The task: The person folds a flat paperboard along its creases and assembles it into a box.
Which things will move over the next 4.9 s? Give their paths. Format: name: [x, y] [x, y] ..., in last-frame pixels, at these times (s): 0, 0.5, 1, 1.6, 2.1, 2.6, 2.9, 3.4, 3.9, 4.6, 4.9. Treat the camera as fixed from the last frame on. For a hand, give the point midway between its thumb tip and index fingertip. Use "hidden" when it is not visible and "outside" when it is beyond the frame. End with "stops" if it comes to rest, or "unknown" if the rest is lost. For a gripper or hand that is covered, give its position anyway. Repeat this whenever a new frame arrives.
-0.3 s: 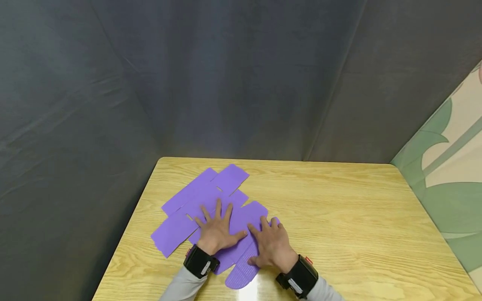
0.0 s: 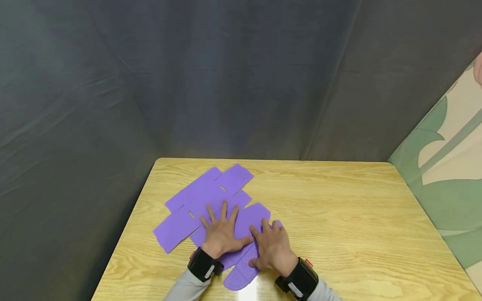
purple paperboard box blank: [219, 225] [224, 226] [228, 226] [233, 225] [239, 225] [241, 224] [244, 225] [248, 225] [253, 223] [258, 220] [258, 220]
left hand: [250, 222] [258, 226] [261, 228] [265, 232] [269, 236] [270, 237] [272, 239] [274, 239] stops
right hand: [255, 245] [263, 250] [264, 220] [260, 206] [266, 202] [269, 203] [273, 205] [277, 206] [283, 207] [287, 206] [286, 199]

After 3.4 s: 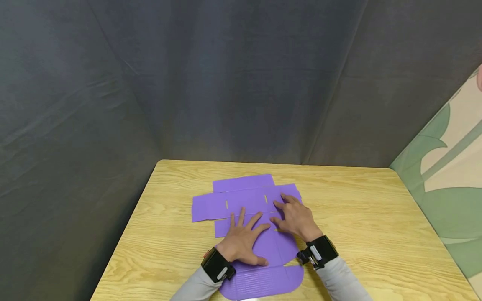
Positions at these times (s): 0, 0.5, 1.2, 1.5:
purple paperboard box blank: [249, 228] [254, 227] [258, 224] [259, 224]
right hand: [279, 210] [284, 211] [288, 210] [288, 203]

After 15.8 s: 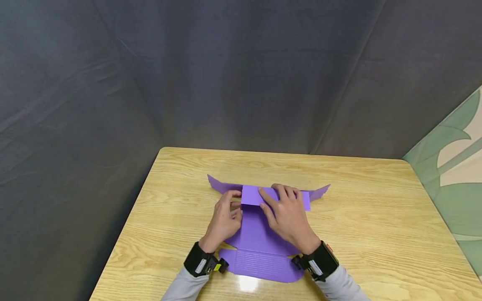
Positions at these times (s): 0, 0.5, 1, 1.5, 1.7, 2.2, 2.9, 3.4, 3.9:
left hand: [247, 203] [248, 203] [250, 202] [248, 204] [246, 203] [250, 205] [248, 205] [242, 200] [229, 190]
right hand: [266, 197] [266, 197] [266, 198] [266, 198] [266, 198] [263, 199] [249, 199] stops

